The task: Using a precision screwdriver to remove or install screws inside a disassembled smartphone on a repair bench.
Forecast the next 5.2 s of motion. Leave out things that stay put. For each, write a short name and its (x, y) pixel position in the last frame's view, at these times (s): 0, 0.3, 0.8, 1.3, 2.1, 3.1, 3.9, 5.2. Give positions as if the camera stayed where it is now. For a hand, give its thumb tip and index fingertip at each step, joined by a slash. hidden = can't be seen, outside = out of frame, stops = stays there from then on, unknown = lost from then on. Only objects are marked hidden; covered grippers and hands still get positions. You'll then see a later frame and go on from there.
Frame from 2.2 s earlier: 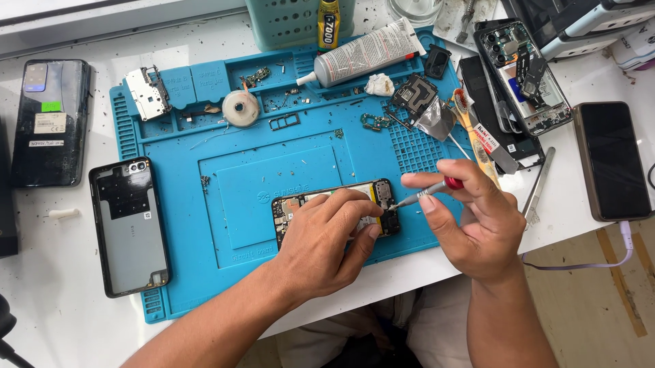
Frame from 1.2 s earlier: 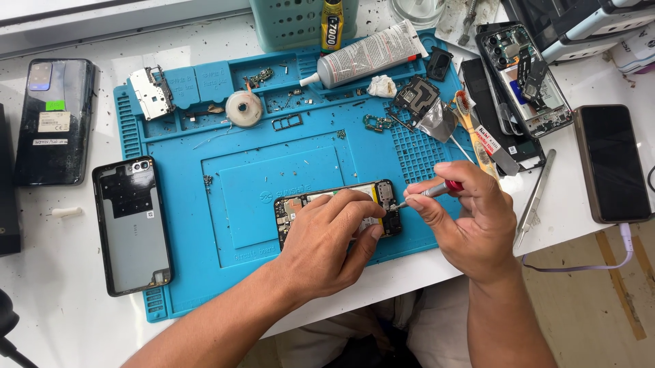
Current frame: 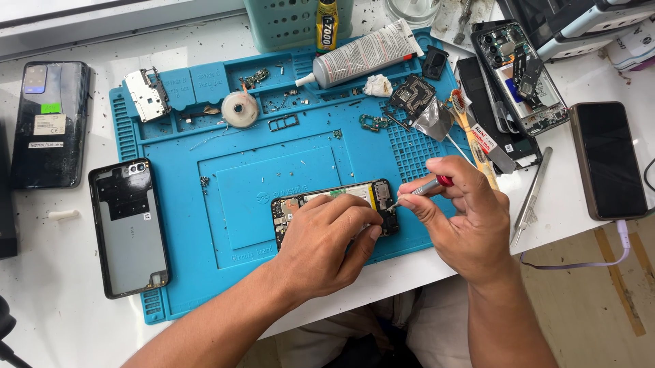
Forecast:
silver precision screwdriver with red cap: (422, 190) (422, 191) (441, 189) (441, 193) (438, 198) (449, 214) (446, 218) (440, 203)
left hand: (374, 227)/(376, 221) (377, 227)/(375, 224) (375, 225)/(374, 221) (379, 228)/(379, 216) (375, 222)/(375, 217) (359, 217)/(360, 219) (359, 216)/(360, 218) (361, 216)/(369, 207)
right hand: (404, 200)/(430, 166) (404, 200)/(432, 167) (427, 200)/(472, 155) (427, 201)/(478, 158) (422, 203)/(471, 166) (444, 219)/(503, 204) (438, 223)/(498, 210) (429, 204)/(480, 189)

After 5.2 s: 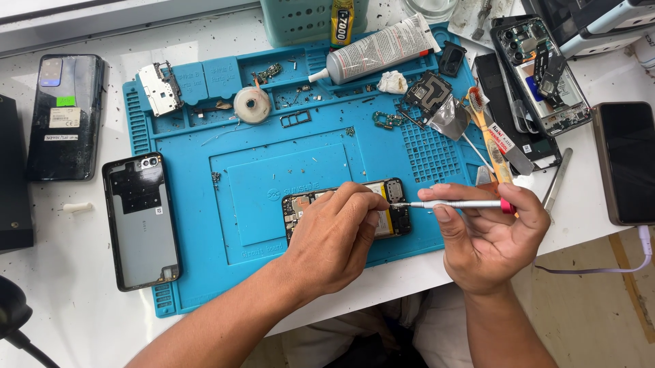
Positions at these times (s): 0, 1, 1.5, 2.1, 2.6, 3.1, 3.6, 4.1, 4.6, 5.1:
silver precision screwdriver with red cap: (455, 204) (450, 204) (448, 205) (445, 208) (445, 207) (444, 205) (429, 191) (421, 176) (424, 177) (426, 186)
right hand: (444, 205)/(499, 191) (435, 205)/(485, 190) (432, 208)/(481, 191) (431, 209)/(478, 196) (431, 207)/(481, 195) (430, 207)/(475, 191) (420, 204)/(447, 165) (402, 188)/(426, 147) (406, 192)/(433, 146) (433, 192)/(437, 159)

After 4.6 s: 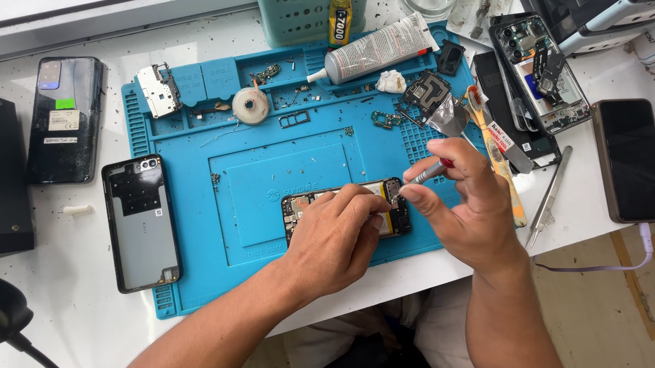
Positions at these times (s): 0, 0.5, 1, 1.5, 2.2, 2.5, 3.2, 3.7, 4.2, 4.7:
silver precision screwdriver with red cap: (424, 177) (426, 186) (427, 185) (425, 185) (424, 191) (423, 191) (430, 181) (432, 183) (420, 188) (422, 188)
right hand: (406, 192)/(433, 146) (433, 192)/(436, 159) (432, 193)/(438, 161) (426, 196)/(439, 159) (432, 198)/(433, 168) (427, 198)/(432, 171) (424, 191)/(440, 155) (417, 193)/(444, 158) (407, 200)/(434, 163) (411, 200)/(436, 162)

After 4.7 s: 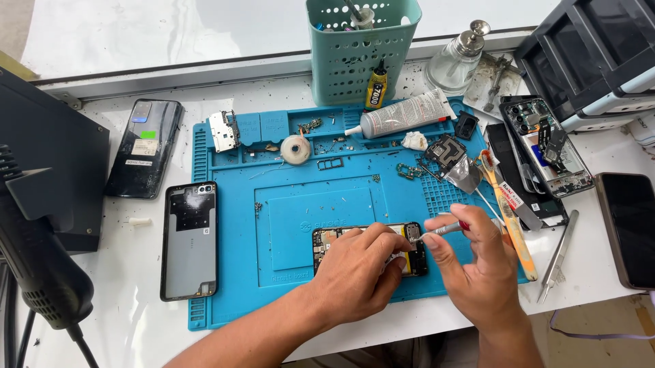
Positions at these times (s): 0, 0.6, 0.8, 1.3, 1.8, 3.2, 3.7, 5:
right hand: (431, 241)/(453, 210) (427, 241)/(441, 209) (428, 240)/(440, 207) (430, 237)/(446, 207) (430, 236)/(449, 207) (433, 244)/(446, 212) (435, 244)/(449, 209) (457, 236)/(461, 205)

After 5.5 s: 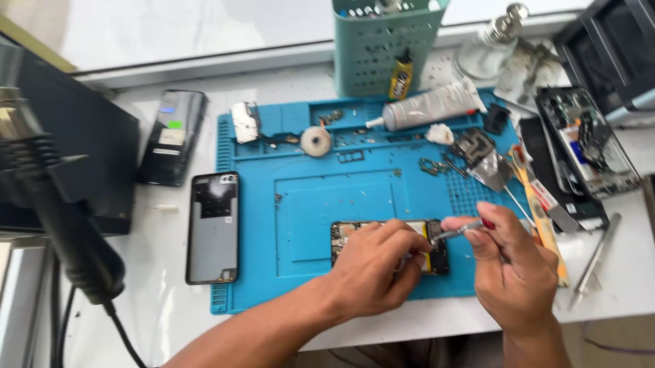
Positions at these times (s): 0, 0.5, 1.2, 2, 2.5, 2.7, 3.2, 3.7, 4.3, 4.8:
silver precision screwdriver with red cap: (461, 231) (461, 230) (465, 229) (466, 226) (467, 227) (469, 226) (480, 225) (510, 225) (499, 234) (496, 237)
right hand: (471, 229)/(480, 205) (470, 229)/(481, 204) (461, 237)/(482, 206) (454, 238)/(484, 202) (452, 237)/(486, 203) (453, 235)/(488, 202) (463, 234)/(505, 202) (494, 222)/(552, 202) (480, 237)/(540, 210) (474, 242)/(535, 212)

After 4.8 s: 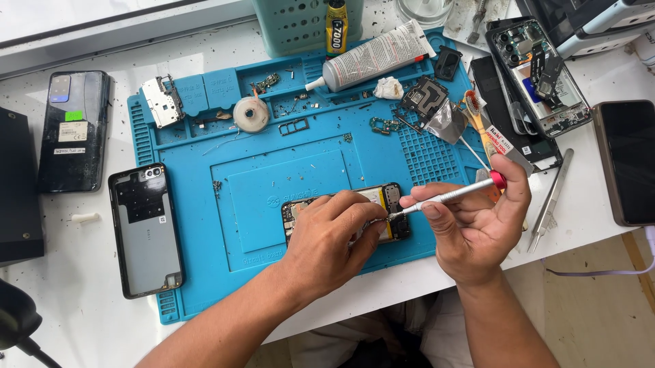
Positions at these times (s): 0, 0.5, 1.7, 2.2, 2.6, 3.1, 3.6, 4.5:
silver precision screwdriver with red cap: (448, 196) (445, 198) (446, 199) (445, 201) (450, 200) (453, 200) (452, 206) (457, 207)
silver metal shield plate with black edge: (163, 101) (163, 101) (163, 101) (163, 101) (163, 101) (163, 101) (163, 101) (154, 75)
left hand: (380, 222)/(383, 214) (380, 224)/(381, 220) (383, 228)/(385, 224) (390, 229)/(387, 231) (388, 233)/(388, 228) (390, 236)/(392, 224) (358, 199)/(359, 184) (176, 101)/(151, 49)
right hand: (427, 204)/(486, 163) (427, 206)/(485, 162) (431, 210)/(477, 162) (432, 211)/(478, 164) (433, 206)/(484, 161) (436, 202)/(488, 161) (439, 211)/(490, 167) (444, 212)/(493, 171)

